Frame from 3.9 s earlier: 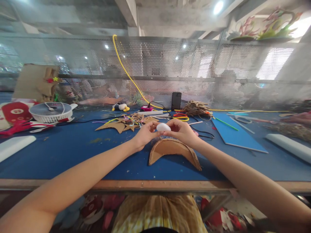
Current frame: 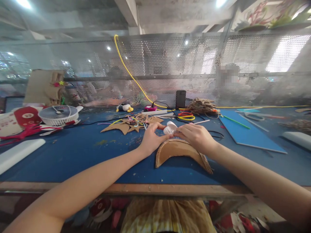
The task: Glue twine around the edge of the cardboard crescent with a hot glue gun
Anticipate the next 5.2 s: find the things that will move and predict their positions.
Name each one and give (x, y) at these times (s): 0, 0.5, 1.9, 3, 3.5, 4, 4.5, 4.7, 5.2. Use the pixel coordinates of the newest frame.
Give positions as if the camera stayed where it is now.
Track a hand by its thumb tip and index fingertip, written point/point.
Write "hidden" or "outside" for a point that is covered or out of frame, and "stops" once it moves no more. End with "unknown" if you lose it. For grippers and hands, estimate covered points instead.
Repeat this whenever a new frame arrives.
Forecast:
white earbud case: (170, 129) (169, 128) hidden (122, 125) stops
pink hot glue gun: hidden hidden (189, 127) (182, 121) (180, 124) stops
left hand: (173, 135)/(166, 131) (173, 134)/(166, 130) (129, 122)/(126, 121) (166, 138)/(165, 142) stops
right hand: (176, 135)/(177, 134) (179, 131)/(174, 127) (190, 131)/(196, 132) (185, 128)/(186, 124) (183, 129)/(183, 123) (183, 129)/(182, 123) (186, 127)/(182, 122) stops

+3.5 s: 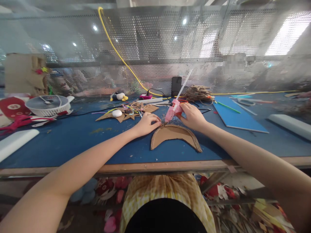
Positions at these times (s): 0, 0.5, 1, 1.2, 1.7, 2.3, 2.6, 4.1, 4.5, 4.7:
pink hot glue gun: (174, 109) (173, 111) (173, 110) (173, 110) (173, 111) (184, 109) (183, 114) stops
right hand: (177, 115)/(177, 110) (177, 115)/(176, 110) (179, 113)/(176, 108) (181, 112)/(176, 107) (179, 112)/(175, 106) (187, 114)/(188, 107) (184, 113)/(184, 107) (170, 126)/(164, 127) (171, 125)/(164, 127) (171, 120)/(168, 119)

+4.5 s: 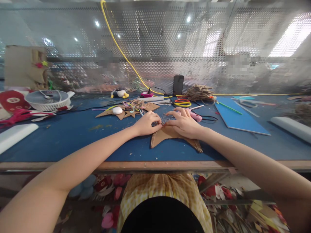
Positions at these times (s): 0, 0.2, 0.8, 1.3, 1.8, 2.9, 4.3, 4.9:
left hand: (161, 126)/(160, 127) (161, 125)/(159, 127) (162, 128)/(161, 124) (158, 140)/(162, 125) (158, 141)/(165, 126) (159, 143)/(165, 120) (159, 143)/(161, 124) (160, 142)/(162, 124)
right hand: (171, 124)/(165, 126) (172, 119)/(169, 117) (179, 117)/(174, 119) (178, 118)/(171, 116) (171, 126)/(162, 122) (175, 121)/(168, 121) (172, 128)/(164, 121) (171, 131)/(162, 124)

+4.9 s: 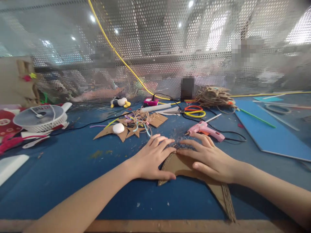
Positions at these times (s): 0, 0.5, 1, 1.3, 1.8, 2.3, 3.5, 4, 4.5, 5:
pink hot glue gun: (204, 130) (204, 130) (204, 130) (204, 130) (204, 130) (201, 129) (203, 122) (196, 128) stops
twine-edged cardboard crescent: (187, 165) (187, 165) (187, 165) (187, 165) (186, 155) (194, 170) stops
left hand: (177, 184)/(176, 151) (173, 161)/(173, 152) (169, 151)/(167, 152) (167, 149)/(165, 151) (165, 144)/(164, 146) (170, 155)/(167, 150) (168, 157)/(167, 154) (167, 161)/(166, 158) stops
right hand: (191, 167)/(177, 152) (193, 159)/(183, 152) (194, 156)/(187, 154) (194, 162)/(187, 156) (194, 167)/(190, 164) (203, 134)/(213, 138) (207, 127)/(210, 119) (200, 132)/(195, 128) (194, 150)/(190, 152) (194, 141)/(194, 145)

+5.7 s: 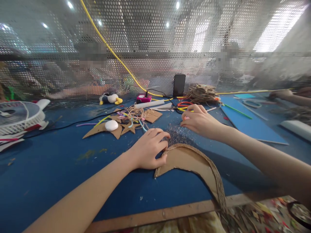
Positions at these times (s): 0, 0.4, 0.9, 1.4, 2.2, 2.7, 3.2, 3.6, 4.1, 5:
pink hot glue gun: (195, 119) (195, 119) (195, 119) (195, 119) (195, 119) (195, 119) (196, 117) (197, 116) (193, 113) (188, 114)
right hand: (183, 124)/(182, 128) (186, 121)/(181, 125) (187, 129)/(183, 127) (190, 124)/(185, 119) (187, 131)/(188, 134) (185, 130)/(189, 124) unknown

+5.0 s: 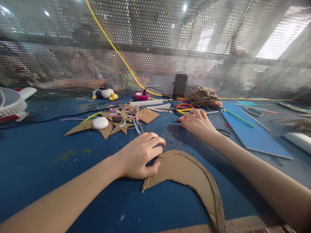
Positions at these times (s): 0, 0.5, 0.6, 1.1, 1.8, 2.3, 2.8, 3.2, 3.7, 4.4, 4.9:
right hand: (185, 124)/(182, 125) (183, 123)/(182, 123) (184, 122)/(184, 122) (188, 132)/(187, 134) (189, 131)/(186, 132) (184, 128)/(183, 128) (184, 130)/(181, 132) (183, 130)/(181, 131) (183, 131)/(182, 132) (185, 126)/(184, 127) (183, 143)/(182, 145)

